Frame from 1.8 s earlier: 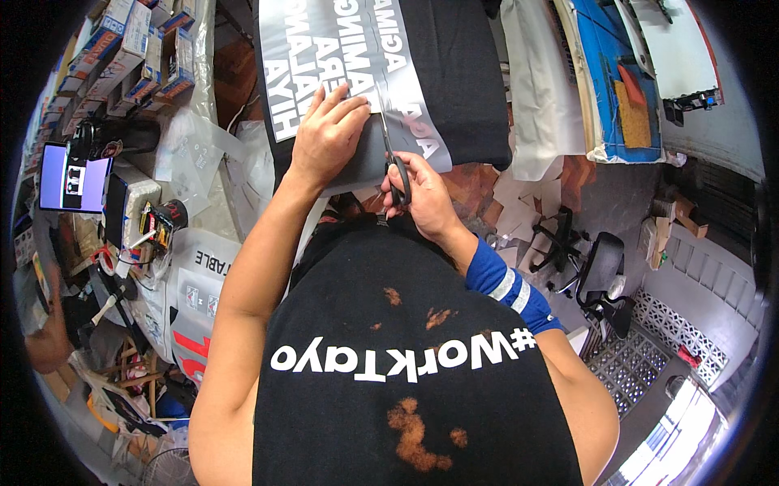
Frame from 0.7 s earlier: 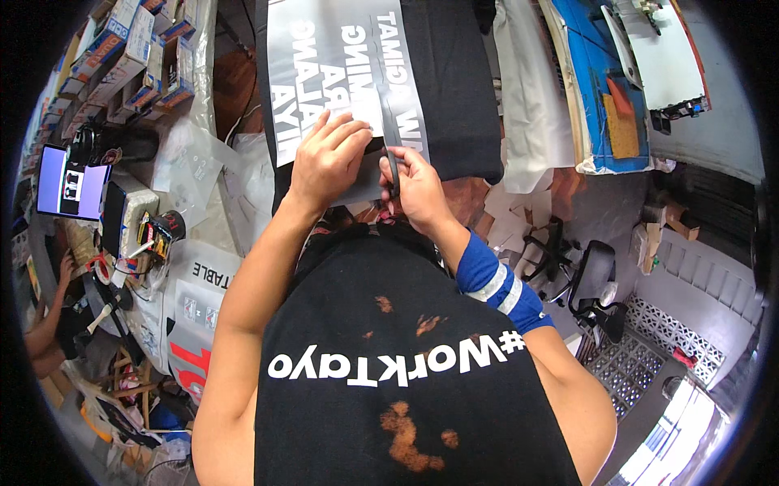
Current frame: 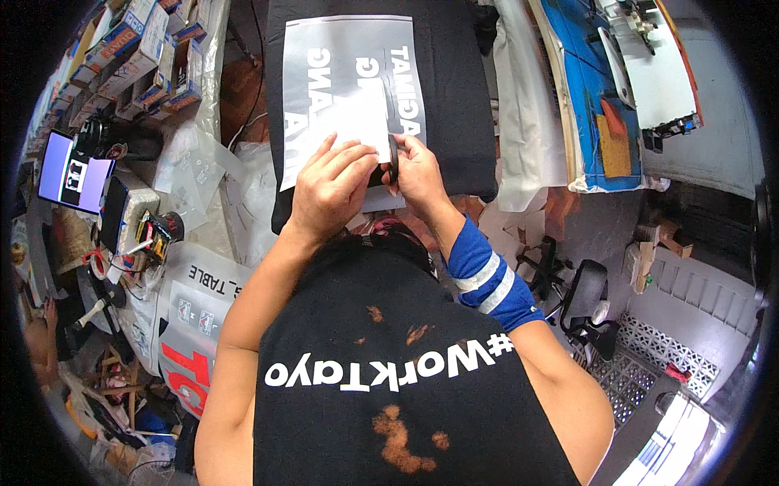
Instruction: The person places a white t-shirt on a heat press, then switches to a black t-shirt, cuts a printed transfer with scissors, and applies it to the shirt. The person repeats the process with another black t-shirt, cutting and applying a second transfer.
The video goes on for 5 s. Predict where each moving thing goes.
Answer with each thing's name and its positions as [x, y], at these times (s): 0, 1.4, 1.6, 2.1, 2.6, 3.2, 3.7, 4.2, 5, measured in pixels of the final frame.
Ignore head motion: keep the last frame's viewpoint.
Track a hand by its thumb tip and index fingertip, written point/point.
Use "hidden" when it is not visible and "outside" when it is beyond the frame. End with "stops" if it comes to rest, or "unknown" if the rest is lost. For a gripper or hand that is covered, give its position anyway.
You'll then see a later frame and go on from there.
black-handled scissors: [392, 142] [387, 34] [314, 72] [380, 68] [426, 113] [431, 183] [422, 176] [424, 165] [423, 145]
DAMING PERA WALANG HIYA transfer sheet: [335, 103] [326, 91] [316, 96] [356, 67] [349, 80] [340, 106] [344, 111] [343, 119] [338, 130]
AGAW AGIMAT transfer strip: [405, 87] [405, 87] [411, 123] [192, 354] stops
left hand: [368, 169]/[373, 159] [406, 197]/[412, 162] [404, 196]/[412, 180] [183, 386]/[185, 388] [344, 147]/[326, 128] [388, 150]/[395, 113] [401, 143]/[405, 135] [403, 150]/[412, 143] [411, 156]/[419, 151]
right hand: [386, 145]/[381, 141] [376, 51]/[390, 41] [348, 90]/[334, 54] [378, 80]/[367, 46] [423, 137]/[419, 119] [428, 194]/[422, 183] [416, 184]/[413, 179] [416, 171]/[412, 170] [416, 149]/[410, 145]

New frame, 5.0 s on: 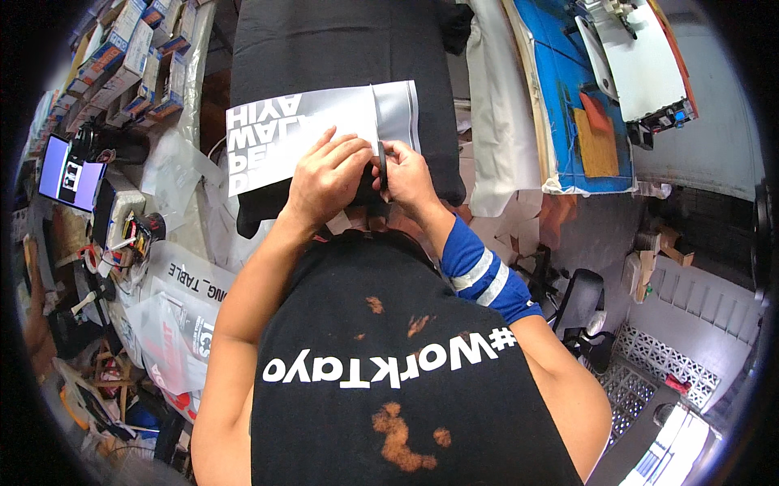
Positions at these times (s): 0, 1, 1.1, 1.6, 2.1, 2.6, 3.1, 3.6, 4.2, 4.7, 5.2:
DAMING PERA WALANG HIYA transfer sheet: [304, 136] [300, 143] [300, 143] [344, 155] [336, 35] [353, 27] [352, 22] [335, 31] stops
blank film offcut: [397, 113] [196, 217] [196, 199] hidden hidden hidden hidden hidden hidden hidden hidden
left hand: [360, 159]/[367, 153] [212, 233]/[200, 227] [220, 215]/[203, 198] [254, 158]/[265, 143] [286, 13]/outside [311, 58]/[305, 42] [310, 56]/[304, 43] [292, 76]/[282, 52] [291, 78]/[284, 54] [290, 78]/[277, 55] unknown

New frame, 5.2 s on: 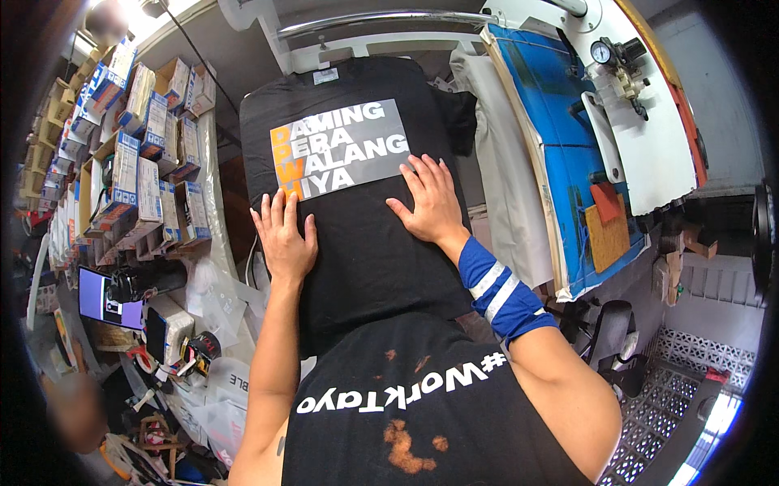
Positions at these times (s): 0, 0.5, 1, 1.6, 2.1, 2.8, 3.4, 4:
right hand: [391, 201]/[405, 167] [393, 200]/[407, 166] [396, 199]/[409, 165] [393, 200]/[408, 167] [398, 188]/[409, 166] [489, 110]/[475, 101] [484, 108]/[476, 98] [444, 142]/[452, 131]

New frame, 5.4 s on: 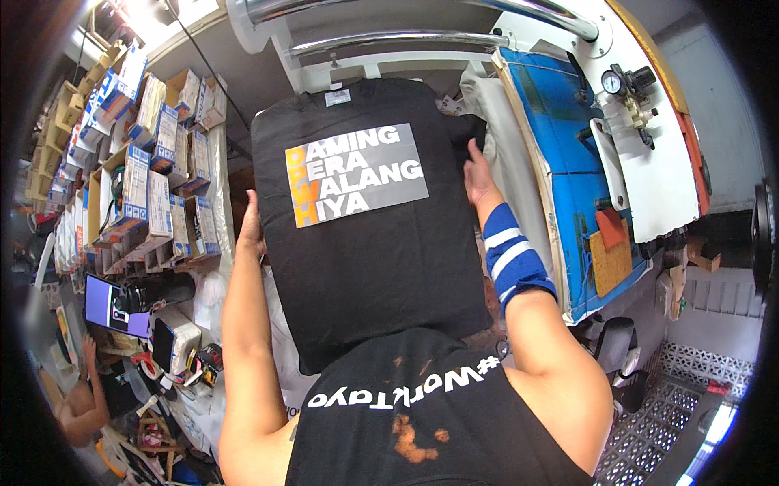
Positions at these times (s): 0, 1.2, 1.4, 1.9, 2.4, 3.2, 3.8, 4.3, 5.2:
DAMING PERA WALANG HIYA transfer sheet: [355, 173] [355, 173] [355, 173] [355, 169] [355, 167] [357, 165] [332, 166] hidden hidden
heat press head with blue platen: [605, 162] [605, 162] [605, 162] [605, 162] [605, 162] [604, 148] [513, 187] [397, 235] [327, 220]
white KEEP GOING monkey t-shirt: [514, 170] [514, 170] [514, 170] [514, 170] [514, 170] [514, 170] [514, 170] [514, 170] [561, 210]
left hand: [247, 189]/[270, 190] [214, 193]/[222, 188] [276, 230]/[271, 220] [313, 234]/[306, 214] [311, 230]/[306, 212] [310, 224]/[307, 207] [291, 199]/[292, 190] [257, 306]/[257, 301] [503, 320]/[498, 314]
right hand: [470, 141]/[451, 148] [487, 145]/[481, 144] [454, 194]/[463, 179] [412, 216]/[422, 189] [411, 206]/[421, 182] [635, 217]/[636, 223] [520, 287]/[577, 267] [379, 336]/[453, 310] [616, 258]/[612, 253]

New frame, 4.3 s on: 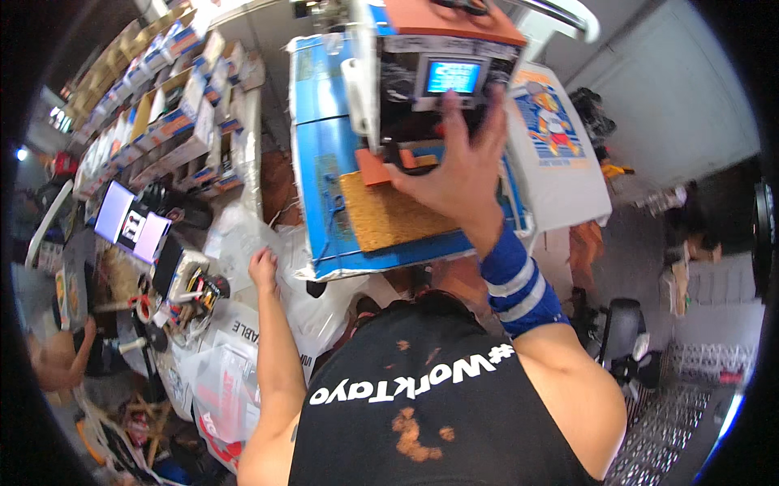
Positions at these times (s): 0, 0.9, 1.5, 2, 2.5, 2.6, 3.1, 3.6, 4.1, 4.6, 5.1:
heat press head with blue platen: [408, 122] [393, 128] stops
white KEEP GOING monkey t-shirt: [554, 146] [566, 157] [586, 237] outside [585, 456] [586, 458] [572, 468] [579, 484] [572, 475] outside [578, 477]
left hand: [268, 248]/[269, 246] [508, 254]/[502, 254] [541, 399]/[536, 384] [652, 468]/[644, 475] [604, 381]/[607, 383] [591, 400]/[596, 407] [541, 467]/[550, 469] [542, 465]/[549, 468] [541, 477]/[541, 480] outside [592, 449]/[598, 447]
right hand: [395, 166]/[448, 91] [611, 216]/[606, 212] [614, 23]/outside outside [524, 422]/[517, 424] [525, 415]/[517, 417] [506, 456]/[497, 456] outside outside outside outside

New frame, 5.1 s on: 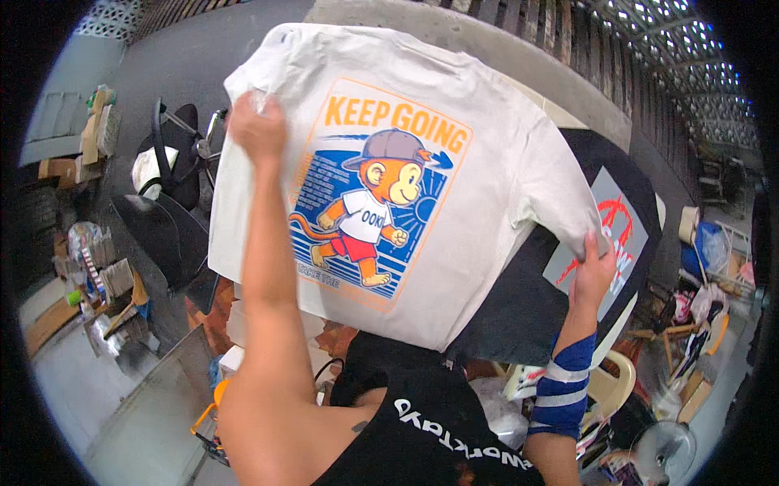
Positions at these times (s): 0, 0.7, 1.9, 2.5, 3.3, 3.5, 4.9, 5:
white KEEP GOING monkey t-shirt: [371, 188] [371, 186] [404, 200] [404, 200] [404, 200] [404, 200] hidden hidden
black AGAW AGIMAT t-shirt: [572, 255] [572, 255] [572, 255] [539, 235] [553, 425] [503, 459] outside outside
translucent carrier film: [602, 237] [602, 237] [602, 245] [511, 436] outside outside hidden hidden
left hand: [272, 99]/[252, 91] [282, 58]/[283, 46] [505, 305]/[523, 285] [551, 146]/[542, 118] [507, 448]/[510, 449] outside outside outside
right hand: [590, 231]/[589, 226] [530, 255]/[534, 256] [621, 252]/[624, 248] [473, 451]/[471, 450] [521, 448]/[517, 434] [505, 464]/[513, 458] outside outside

